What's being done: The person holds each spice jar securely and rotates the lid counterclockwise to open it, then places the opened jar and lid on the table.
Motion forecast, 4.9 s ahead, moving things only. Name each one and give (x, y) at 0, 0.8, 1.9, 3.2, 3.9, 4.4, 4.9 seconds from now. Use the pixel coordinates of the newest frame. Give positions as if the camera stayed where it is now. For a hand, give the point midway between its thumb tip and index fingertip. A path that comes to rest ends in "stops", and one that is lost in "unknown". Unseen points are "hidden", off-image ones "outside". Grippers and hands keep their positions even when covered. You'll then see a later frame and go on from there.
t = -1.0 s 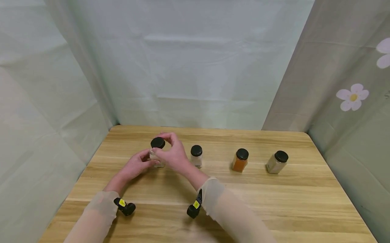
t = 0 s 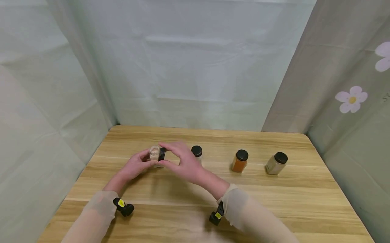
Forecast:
black jar lid: (162, 155) (161, 180) (156, 184) (155, 186) stops
left hand: (151, 155) (151, 157) (151, 156) (151, 156) (151, 156) (150, 155) (133, 141)
right hand: (152, 154) (150, 181) (145, 187) (144, 188) (157, 170) (183, 159) (203, 149)

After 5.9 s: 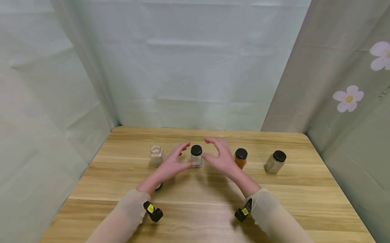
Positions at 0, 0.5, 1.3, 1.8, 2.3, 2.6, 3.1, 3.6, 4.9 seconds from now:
right hand: (196, 146) (190, 148) stops

